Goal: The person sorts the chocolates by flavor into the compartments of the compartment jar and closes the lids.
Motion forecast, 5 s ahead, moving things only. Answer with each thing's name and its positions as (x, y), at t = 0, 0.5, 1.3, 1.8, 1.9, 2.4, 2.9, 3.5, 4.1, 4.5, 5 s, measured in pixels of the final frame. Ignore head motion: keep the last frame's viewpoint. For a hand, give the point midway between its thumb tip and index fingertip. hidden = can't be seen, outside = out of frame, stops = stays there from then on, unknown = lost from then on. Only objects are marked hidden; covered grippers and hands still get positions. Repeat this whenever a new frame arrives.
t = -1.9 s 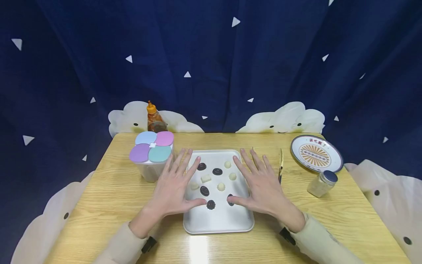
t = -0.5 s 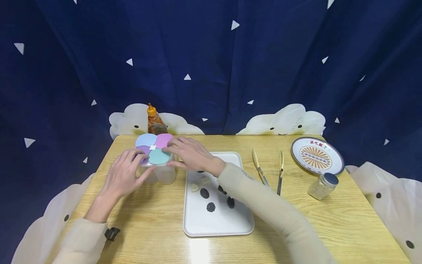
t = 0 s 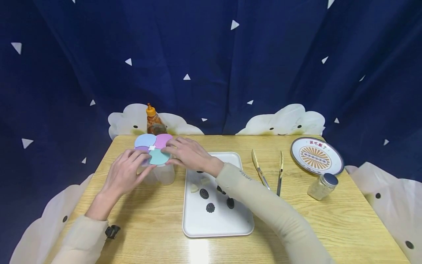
green jar lid: (158, 157) (158, 157) (158, 155) (157, 153) (157, 151) (154, 146) stops
left hand: (154, 162) (156, 162) (156, 161) (153, 156) (151, 155) (147, 149) stops
right hand: (166, 158) (165, 157) (165, 156) (166, 151) (166, 149) (163, 141) (169, 140) (221, 158) (267, 178) (277, 181) (276, 185)

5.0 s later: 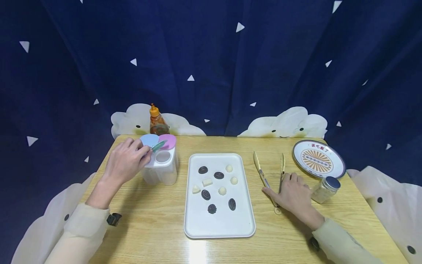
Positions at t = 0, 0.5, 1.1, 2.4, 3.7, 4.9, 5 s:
yellow-tipped metal tongs: (273, 179) (275, 175) (275, 172) (269, 181) (260, 185) (200, 157) (197, 156)
round white chocolate: (234, 180) (234, 180) (234, 180) (234, 180) (230, 178) (169, 152) (165, 151)
right hand: (277, 188) (281, 187) (281, 181) (282, 185) (271, 188) (214, 160) (211, 158)

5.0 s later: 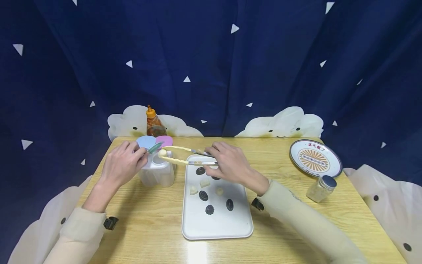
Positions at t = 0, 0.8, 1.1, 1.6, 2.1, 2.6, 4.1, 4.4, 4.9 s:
yellow-tipped metal tongs: (191, 157) (194, 157) (216, 159) (248, 166) (252, 171) (251, 173) (215, 159) (199, 157) (187, 156)
round white chocolate: (162, 153) (165, 178) stops
round white chocolate: (226, 169) (226, 169) (226, 169) (226, 169) (226, 169) (227, 169) (187, 151) (170, 152) (159, 153)
right hand: (207, 159) (210, 159) (230, 162) (261, 169) (265, 174) (261, 176) (230, 162) (214, 160) (203, 157)

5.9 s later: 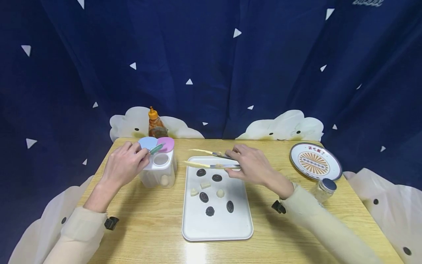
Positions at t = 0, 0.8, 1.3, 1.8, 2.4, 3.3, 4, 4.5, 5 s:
yellow-tipped metal tongs: (214, 160) (241, 186) (242, 191) (243, 189) (243, 188) (213, 163) (190, 154) (190, 154) (213, 160)
round white chocolate: (221, 194) (221, 194) (221, 194) (222, 191) (221, 188) (187, 162) (165, 154) (169, 176) (169, 176)
right hand: (227, 162) (254, 187) (257, 191) (258, 189) (258, 188) (227, 165) (205, 156) (205, 155) (227, 161)

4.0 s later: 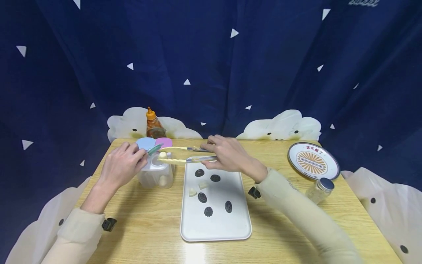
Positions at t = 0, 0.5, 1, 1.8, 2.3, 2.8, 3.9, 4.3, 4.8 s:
yellow-tipped metal tongs: (188, 155) (188, 154) (211, 160) (228, 179) (226, 180) (227, 180) (199, 156) (189, 155) (191, 156)
round white chocolate: (163, 155) (167, 177) (167, 177) (167, 177) (167, 177) (167, 177) (167, 177) (167, 177) hidden
rectangular white chocolate: (203, 185) (203, 185) (203, 185) (203, 185) (204, 184) (204, 183) (171, 156) (160, 156) hidden
right hand: (203, 156) (203, 155) (225, 161) (242, 178) (240, 180) (240, 179) (215, 157) (205, 155) (207, 156)

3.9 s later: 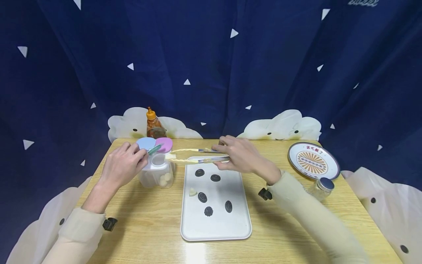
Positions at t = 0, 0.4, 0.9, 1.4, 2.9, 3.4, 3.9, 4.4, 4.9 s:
yellow-tipped metal tongs: (199, 155) (190, 155) (191, 156) (207, 168) (210, 182) (212, 180) (213, 180) (206, 172) (193, 158)
rectangular white chocolate: (171, 156) (160, 155) hidden hidden hidden hidden hidden hidden hidden
heart-shaped white chocolate: (193, 193) (193, 193) (193, 193) (193, 193) (193, 193) (193, 188) (193, 186) (182, 176) (167, 161)
right hand: (215, 157) (205, 155) (207, 156) (223, 168) (225, 181) (227, 180) (228, 180) (222, 172) (209, 159)

